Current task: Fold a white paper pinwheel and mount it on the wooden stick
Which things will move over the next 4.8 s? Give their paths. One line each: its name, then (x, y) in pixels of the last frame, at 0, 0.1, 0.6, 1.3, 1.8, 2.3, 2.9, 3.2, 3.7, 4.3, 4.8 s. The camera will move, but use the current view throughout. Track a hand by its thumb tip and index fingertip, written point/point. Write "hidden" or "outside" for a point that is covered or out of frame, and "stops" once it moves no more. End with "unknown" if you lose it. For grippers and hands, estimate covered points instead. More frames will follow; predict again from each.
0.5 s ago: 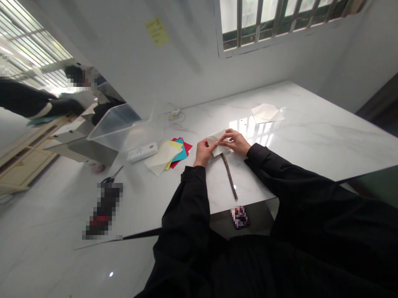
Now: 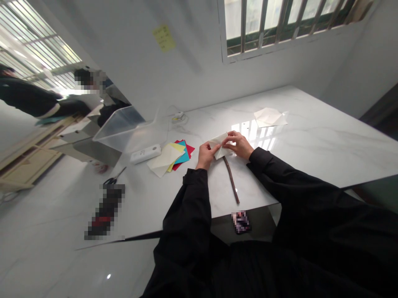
white paper pinwheel: (220, 146) (220, 146) (220, 146) (220, 145) (220, 144) (220, 145) (221, 145) (221, 145) (221, 145) (222, 144) (239, 134)
left hand: (223, 144)/(219, 143) (223, 144)/(219, 143) (223, 144)/(220, 144) (224, 145)/(221, 143) (223, 143)/(220, 142) (223, 144)/(220, 142) (224, 144)/(220, 142) (224, 144)/(220, 143) (224, 144)/(219, 142) (223, 142)/(220, 140) (215, 140)/(212, 141)
right hand: (222, 145)/(222, 146) (221, 145)/(222, 146) (222, 146)/(223, 146) (220, 145)/(223, 146) (219, 145)/(225, 126) (220, 145)/(223, 139) (221, 146)/(222, 139) (221, 146)/(222, 139) (221, 146)/(221, 139) (221, 145)/(219, 141) (239, 134)/(237, 133)

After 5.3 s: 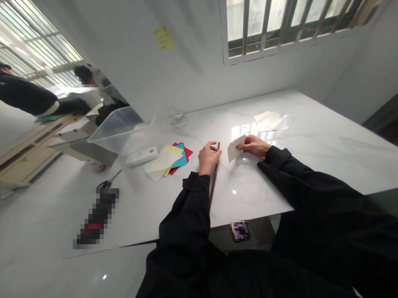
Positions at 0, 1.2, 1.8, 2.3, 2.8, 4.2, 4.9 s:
white paper pinwheel: (236, 148) (234, 146) (233, 147) (230, 145) (234, 139) (224, 126) (224, 127)
brown wooden stick: (214, 178) (215, 174) (215, 176) (215, 176) (217, 175) (218, 165) (218, 165)
left hand: (222, 152)/(218, 144) (226, 155)/(227, 148) (227, 156)/(227, 149) (226, 157)/(227, 148) (226, 155)/(226, 147) (221, 146)/(221, 144) (221, 147)/(219, 144)
right hand: (237, 149)/(234, 147) (233, 146)/(234, 144) (233, 147)/(233, 144) (232, 144)/(228, 139) (234, 139)/(233, 134) (238, 132)/(240, 128) (241, 140)/(236, 131)

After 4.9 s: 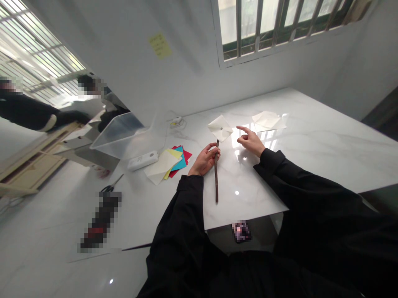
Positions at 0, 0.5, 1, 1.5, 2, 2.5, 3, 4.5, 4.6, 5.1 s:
white paper pinwheel: (221, 128) (223, 129) (226, 131) stops
right hand: (239, 141)/(234, 132) (242, 139)/(237, 134) (243, 139)/(240, 142) (245, 138)/(240, 139) (245, 138)/(240, 136) (244, 139)/(240, 141) (246, 137)/(239, 129) (247, 137)/(241, 135) (247, 138)/(240, 131) (247, 137)/(241, 131)

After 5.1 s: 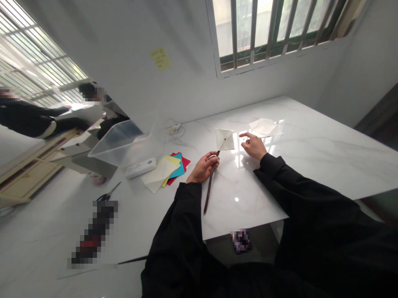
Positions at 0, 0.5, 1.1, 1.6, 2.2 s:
right hand: (245, 144)/(239, 138) (240, 149)/(237, 152) (245, 145)/(242, 150) (244, 147)/(240, 152) (248, 144)/(242, 144)

